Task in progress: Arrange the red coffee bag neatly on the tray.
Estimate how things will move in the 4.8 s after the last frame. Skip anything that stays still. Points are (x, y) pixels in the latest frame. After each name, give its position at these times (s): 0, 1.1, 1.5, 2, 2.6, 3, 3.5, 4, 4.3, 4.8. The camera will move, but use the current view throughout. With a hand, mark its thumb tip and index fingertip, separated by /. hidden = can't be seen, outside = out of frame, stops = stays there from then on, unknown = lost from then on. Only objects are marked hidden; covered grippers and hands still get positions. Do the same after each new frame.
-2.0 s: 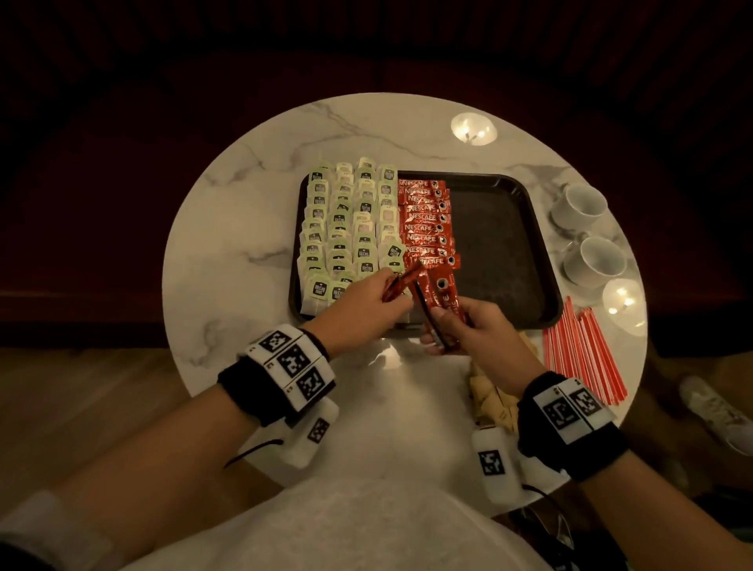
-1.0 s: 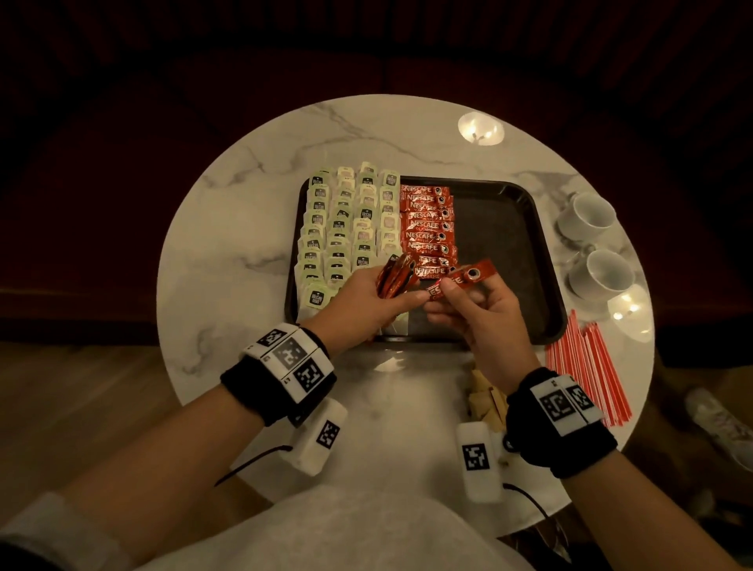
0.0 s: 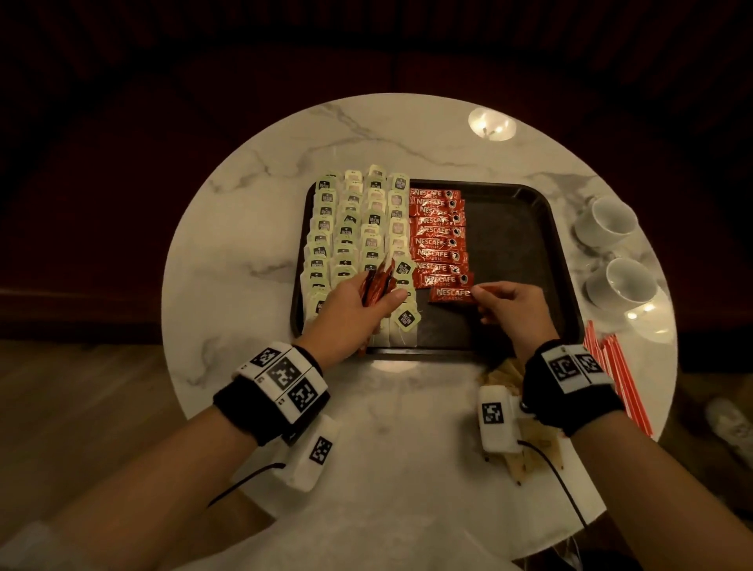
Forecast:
red Nescafe coffee sachet: (454, 294) (438, 292) (437, 290) hidden hidden hidden (443, 289) stops
red Nescafe coffee sachet: hidden hidden hidden (409, 313) (435, 300) (442, 299) (452, 309) (442, 306) stops
bunch of red Nescafe coffee sachets: (378, 287) (383, 344) (388, 339) (395, 322) (381, 288) (390, 288) (387, 308) (384, 307) (389, 306) (383, 299)
left hand: (403, 285)/(395, 292) (408, 325)/(406, 335) (401, 330)/(412, 325) (416, 321)/(418, 310) (413, 304)/(407, 285) (420, 306)/(410, 278) (411, 319)/(401, 316) (405, 319)/(396, 318) (413, 320)/(406, 314) (415, 312)/(408, 308)
right hand: (476, 287)/(474, 286) (448, 300)/(439, 289) (442, 285)/(438, 280) (438, 292)/(432, 294) (459, 309)/(448, 287) (468, 301)/(461, 280) (475, 300)/(477, 296) (459, 302)/(477, 301) (449, 281)/(469, 267) (449, 282)/(442, 283)

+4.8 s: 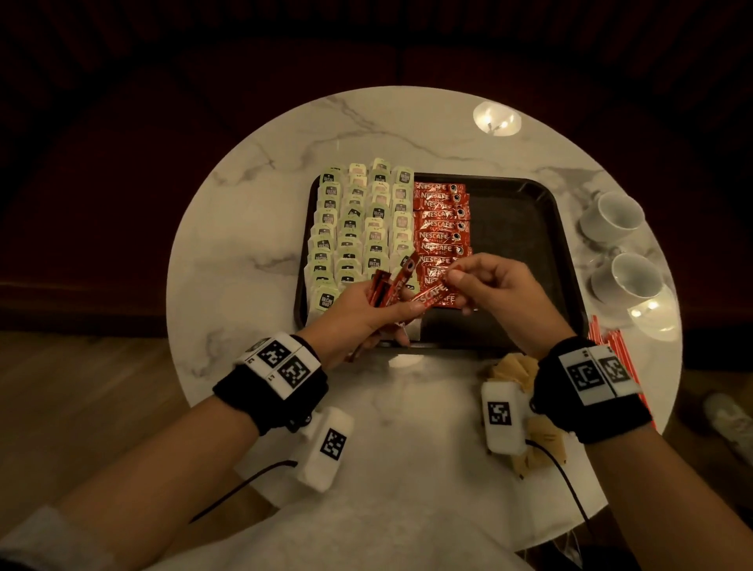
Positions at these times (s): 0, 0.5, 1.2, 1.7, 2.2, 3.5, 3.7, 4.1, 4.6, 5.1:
red Nescafe coffee sachet: (431, 295) (454, 314) (447, 311) stops
red Nescafe coffee sachet: hidden hidden hidden hidden (406, 312) (448, 324) (448, 324) hidden hidden hidden
bunch of red Nescafe coffee sachets: (387, 292) (368, 304) (369, 303) (368, 304) (377, 318) (365, 322) (367, 322) (385, 302) (374, 296) (382, 296)
left hand: (419, 305)/(412, 301) (396, 284)/(398, 302) (396, 281)/(398, 300) (395, 281)/(398, 301) (413, 274)/(425, 302) (382, 269)/(397, 306) (385, 272)/(400, 305) (383, 258)/(412, 264) (383, 251)/(410, 269) (423, 290)/(422, 290)
right hand: (453, 276)/(447, 277) (487, 304)/(491, 300) (449, 319)/(448, 302) (448, 314)/(447, 297) (433, 270)/(419, 269) (472, 317)/(481, 311) (469, 306)/(474, 299) (412, 321)/(407, 319) (436, 318)/(432, 308) (464, 300)/(449, 289)

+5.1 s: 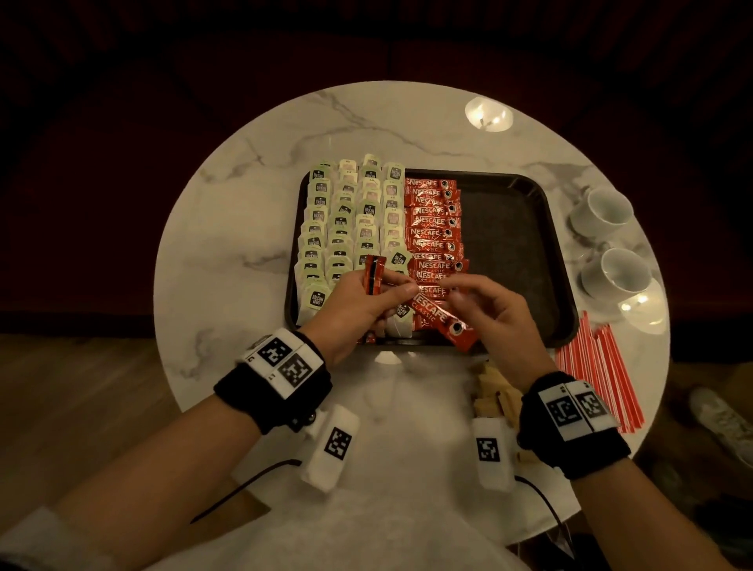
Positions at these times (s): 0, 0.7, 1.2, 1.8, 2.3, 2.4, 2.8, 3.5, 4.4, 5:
bunch of red Nescafe coffee sachets: (373, 293) (373, 308) (391, 307) (428, 282) (428, 296) (425, 302) (436, 296) (447, 329) stops
left hand: (414, 287)/(413, 287) (383, 276)/(393, 281) (395, 274)/(413, 270) (398, 277)/(404, 274) (422, 275)/(426, 301) (428, 287)/(431, 292) (420, 304)/(433, 280) (375, 279)/(388, 277) (308, 258)/(319, 240) (310, 261)/(320, 239)
right hand: (455, 296)/(440, 286) (474, 320)/(463, 308) (465, 303)/(463, 298) (464, 286)/(460, 272) (439, 315)/(437, 300) (429, 330)/(426, 315) (466, 290)/(468, 269) (466, 295)/(475, 286) (431, 215)/(418, 192) (429, 213)/(417, 198)

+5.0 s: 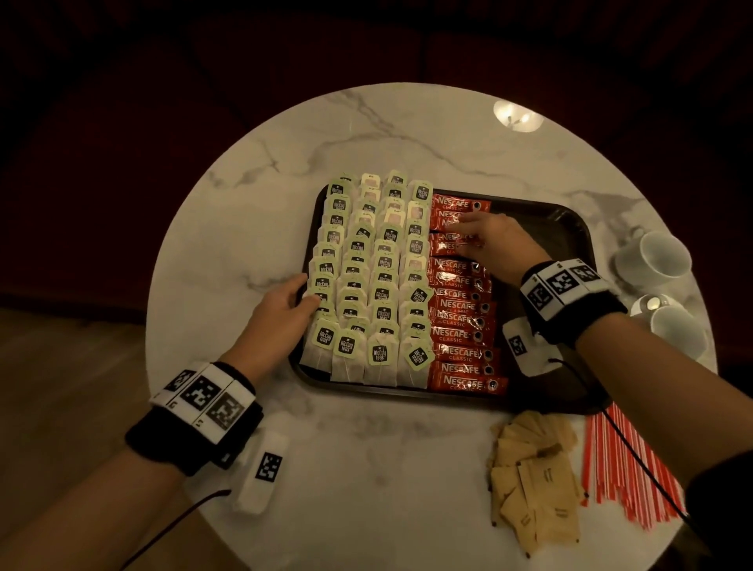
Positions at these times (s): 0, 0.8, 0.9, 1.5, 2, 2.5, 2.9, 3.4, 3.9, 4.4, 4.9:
red Nescafe coffee sachet: (466, 370) (466, 370) (466, 370) (466, 370) (466, 370) (466, 370) (466, 370) (455, 365) (457, 356) (461, 366) (467, 377)
left hand: (319, 293)/(333, 271) (323, 296)/(334, 274) (322, 297)/(336, 275) (317, 307)/(337, 278) (315, 309)/(340, 280) (320, 306)/(335, 277) (321, 306)/(334, 279) (321, 307)/(333, 277) (321, 308)/(333, 278) (326, 305)/(340, 279) (455, 383)/(467, 379)
right hand: (457, 247)/(445, 226) (454, 283)/(446, 269) (455, 295)/(446, 281) (449, 296)/(441, 278) (455, 336)/(442, 313) (456, 323)/(442, 304) (454, 364)/(441, 338) (454, 375)/(440, 349) (453, 368)/(443, 341) (463, 385)/(451, 361) (584, 422)/(571, 407)

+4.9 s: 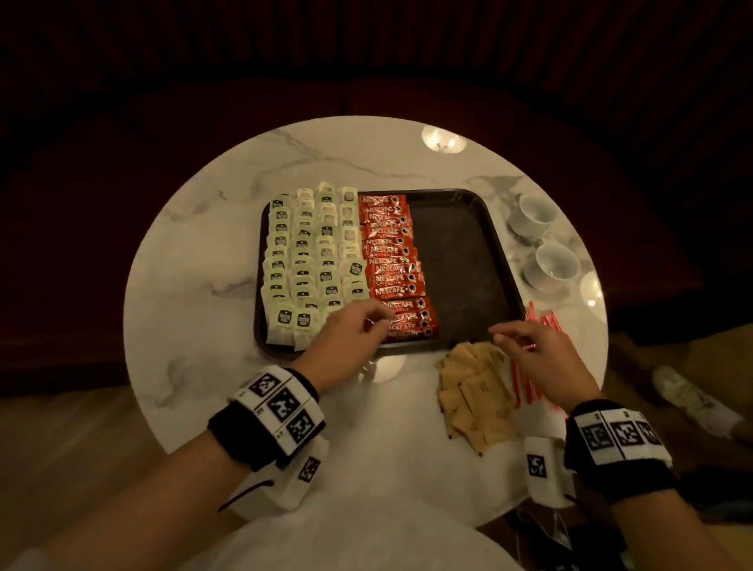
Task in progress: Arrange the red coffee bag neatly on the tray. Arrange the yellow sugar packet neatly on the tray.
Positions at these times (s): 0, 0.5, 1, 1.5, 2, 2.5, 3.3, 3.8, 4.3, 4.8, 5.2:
yellow sugar packet: hidden hidden hidden hidden hidden hidden (405, 255) (413, 264) (436, 206) (428, 200) (422, 199)
small stack of yellow sugar packets: (474, 359) (474, 359) (465, 363) (470, 350) (444, 318) (401, 265) (356, 257) (371, 273) (383, 256) (350, 261) (355, 266)
left hand: (388, 318)/(398, 315) (469, 441)/(457, 366) (452, 422)/(446, 368) (459, 397)/(444, 355) (455, 347)/(458, 339) (423, 252)/(426, 254) (371, 235)/(376, 236) (398, 255)/(394, 247) (395, 227)/(394, 226) (357, 229)/(361, 231) (362, 234)/(368, 240)
right hand: (498, 335)/(487, 327) (482, 401)/(496, 352) (466, 356)/(476, 350) (481, 346)/(476, 343) (457, 315)/(439, 307) (420, 275)/(421, 267) (420, 237)/(406, 233) (410, 235)/(397, 233) (431, 215)/(434, 206) (431, 206)/(433, 203) (427, 204)/(431, 205)

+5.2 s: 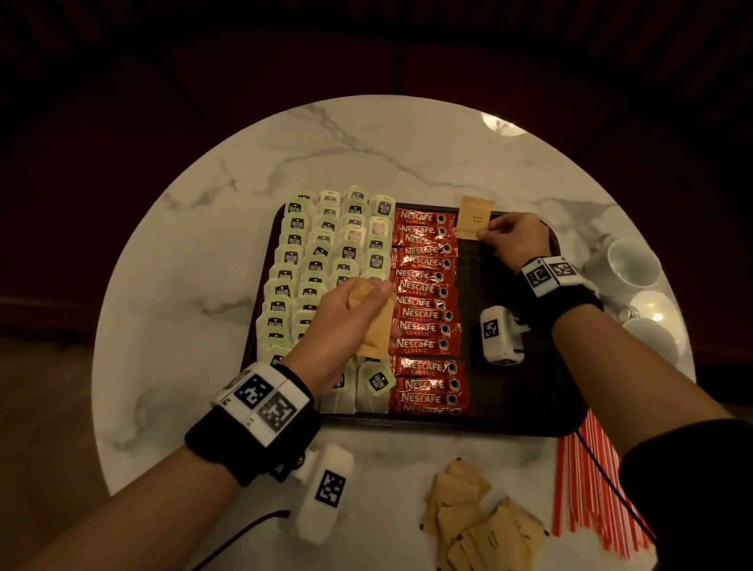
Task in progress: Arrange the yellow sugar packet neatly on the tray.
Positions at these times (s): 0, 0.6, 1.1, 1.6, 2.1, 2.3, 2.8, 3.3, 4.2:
yellow sugar packet: hidden (396, 310) (417, 297) (481, 251) (474, 246) stops
small stack of yellow sugar packets: (373, 317) (383, 297) (378, 283) (370, 309) (368, 313) (368, 313) (368, 315) (369, 315) (451, 283)
left hand: (389, 281)/(395, 286) (384, 287)/(401, 267) (403, 276)/(403, 262) (379, 291)/(388, 286) (376, 294)/(387, 290) (377, 294)/(387, 291) (378, 297)/(388, 294) (377, 296)/(390, 293) (340, 246)/(362, 248)
right hand: (479, 230)/(484, 230) (481, 212)/(482, 214) (427, 306)/(425, 276) (487, 255)/(492, 250) (476, 245)/(487, 227) (476, 245)/(483, 222) (485, 231)/(485, 218) (495, 230)/(490, 219) (473, 293)/(462, 288)

